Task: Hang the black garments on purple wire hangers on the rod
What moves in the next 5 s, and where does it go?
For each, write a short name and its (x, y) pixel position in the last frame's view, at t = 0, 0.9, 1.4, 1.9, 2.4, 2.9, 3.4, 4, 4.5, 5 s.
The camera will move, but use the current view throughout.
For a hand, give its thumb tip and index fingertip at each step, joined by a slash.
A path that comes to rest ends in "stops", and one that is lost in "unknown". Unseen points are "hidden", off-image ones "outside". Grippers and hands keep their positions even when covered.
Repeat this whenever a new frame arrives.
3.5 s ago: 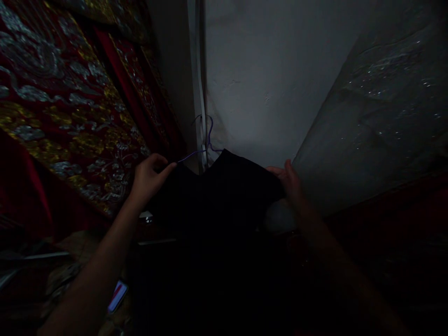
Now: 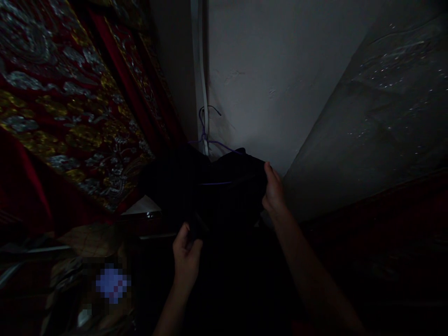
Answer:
black short-sleeved garment: (210, 229) (209, 225) (209, 222) (211, 220) (212, 228) (207, 229) (202, 236) (204, 245) (214, 274) (212, 250)
left hand: (200, 237)/(199, 233) (204, 233)/(199, 230) (214, 239)/(214, 242) (221, 229)/(221, 227) (209, 172)/(210, 174) (187, 158)/(187, 158) unknown

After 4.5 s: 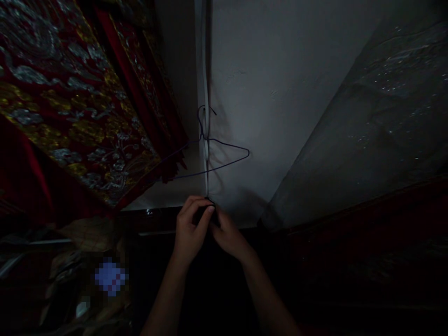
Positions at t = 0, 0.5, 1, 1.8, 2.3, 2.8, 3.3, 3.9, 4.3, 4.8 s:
black short-sleeved garment: (210, 271) (209, 248) (205, 241) (202, 238) (219, 228) (213, 222) (212, 235) (181, 245) (188, 234) (202, 220)
purple wire hanger: (206, 154) (206, 154) (206, 154) (204, 153) (206, 145) (202, 143) (172, 150) (167, 178) (212, 162) (205, 136)
left hand: (210, 208)/(213, 206) (201, 230)/(206, 222) unknown
right hand: (204, 222)/(200, 210) (219, 176)/(210, 165) (226, 176)/(229, 183) (235, 172)/(239, 157) unknown

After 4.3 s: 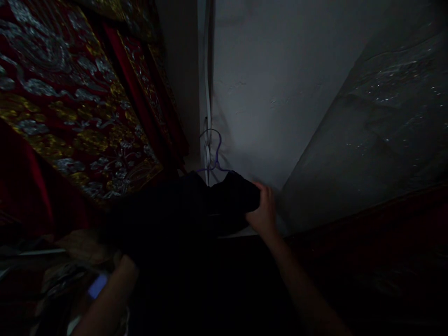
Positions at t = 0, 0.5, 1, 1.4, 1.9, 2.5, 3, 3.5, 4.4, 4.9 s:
black short-sleeved garment: (189, 243) (204, 228) (196, 232) (208, 227) (209, 228) (213, 229) (214, 236) (201, 246) (215, 275) (206, 257)
purple wire hanger: (214, 170) (209, 144) (215, 156) stops
right hand: (247, 205)/(251, 183) (243, 180)/(252, 154) (208, 227)/(210, 230) (210, 232)/(216, 249) (214, 236)/(217, 249) (212, 175)/(213, 186) (218, 183)/(220, 195) (209, 223)/(212, 237) (221, 233)/(225, 236) (219, 180)/(215, 183)

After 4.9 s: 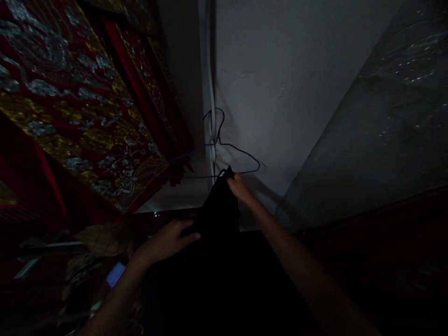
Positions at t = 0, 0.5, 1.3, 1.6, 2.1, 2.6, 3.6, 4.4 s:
black short-sleeved garment: (214, 252) (214, 246) (210, 244) (217, 241) (236, 237) (227, 230) (199, 251) (221, 229)
purple wire hanger: (216, 157) (216, 157) (225, 161) (221, 159) (215, 152) (217, 150) (177, 192) (215, 150)
left hand: (197, 236)/(198, 232) (175, 185)/(175, 188) (184, 175)/(189, 168) (188, 166)/(194, 161) (191, 158)/(193, 158) (180, 163)/(181, 164) (180, 198)/(179, 207) (209, 211)/(206, 215)
right hand: (226, 176)/(221, 179) (245, 180)/(250, 188) (236, 191)/(234, 194) (261, 192)/(270, 167) unknown

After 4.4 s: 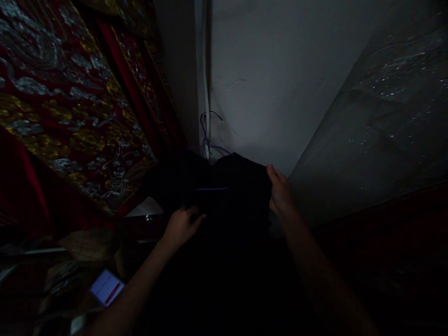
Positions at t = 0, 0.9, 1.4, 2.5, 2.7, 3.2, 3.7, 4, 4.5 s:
black short-sleeved garment: (214, 231) (207, 225) (208, 223) (214, 231) (210, 231) (204, 247) (214, 274) (225, 261) (209, 251)
left hand: (202, 214)/(199, 218) (205, 231)/(197, 223) (206, 236)/(207, 227) (209, 179)/(214, 174) (194, 168)/(196, 167) (172, 208)/(172, 212) (211, 208)/(216, 200) (210, 243)/(211, 247) (171, 225)/(169, 227)
right hand: (268, 165)/(262, 168) (211, 233)/(210, 242) (212, 233)/(214, 245) (216, 175)/(216, 188) (216, 183)/(218, 195) (219, 217)/(219, 229) (215, 219)/(212, 219) (222, 195)/(219, 194) (226, 174)/(228, 180)

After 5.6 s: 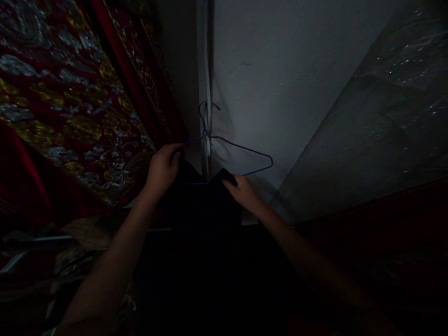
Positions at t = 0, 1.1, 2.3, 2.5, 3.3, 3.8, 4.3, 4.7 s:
black short-sleeved garment: (202, 238) (216, 221) (181, 219) (205, 194) (198, 220) (211, 220) (209, 222) (213, 223)
purple wire hanger: (209, 154) (207, 143) (214, 145) (235, 120) (214, 145) stops
left hand: (179, 154)/(185, 148) (172, 152)/(174, 152) unknown
right hand: (222, 180)/(224, 188) (271, 151)/(253, 158) (233, 181)/(244, 156) (244, 163)/(260, 136) (213, 215)/(214, 218) (212, 225)/(217, 243) (214, 202)/(218, 215) (216, 167)/(213, 180)

